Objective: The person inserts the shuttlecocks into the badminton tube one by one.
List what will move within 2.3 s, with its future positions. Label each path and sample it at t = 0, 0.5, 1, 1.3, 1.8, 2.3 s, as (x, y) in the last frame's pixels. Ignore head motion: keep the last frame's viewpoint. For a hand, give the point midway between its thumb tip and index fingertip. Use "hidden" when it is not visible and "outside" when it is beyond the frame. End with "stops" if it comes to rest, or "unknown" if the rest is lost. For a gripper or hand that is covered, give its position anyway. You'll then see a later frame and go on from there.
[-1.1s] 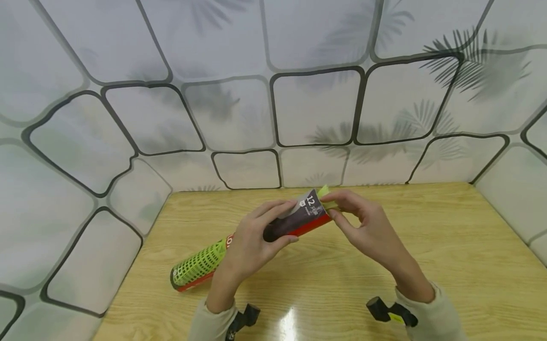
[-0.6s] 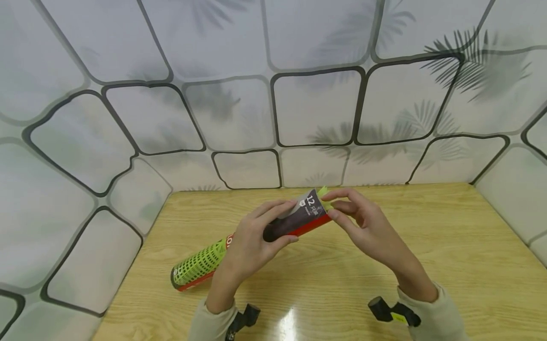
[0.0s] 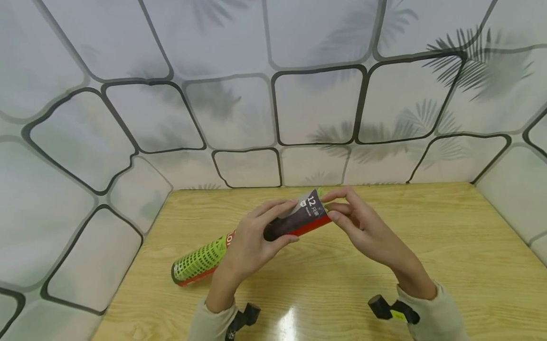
green, red and black badminton tube: (250, 239) (251, 237) (256, 237) (261, 240) (281, 243) (296, 246)
left hand: (299, 221) (299, 221) (304, 220) (311, 222) (335, 234) (350, 244)
right hand: (327, 208) (327, 208) (333, 209) (338, 214) (367, 225) (386, 237)

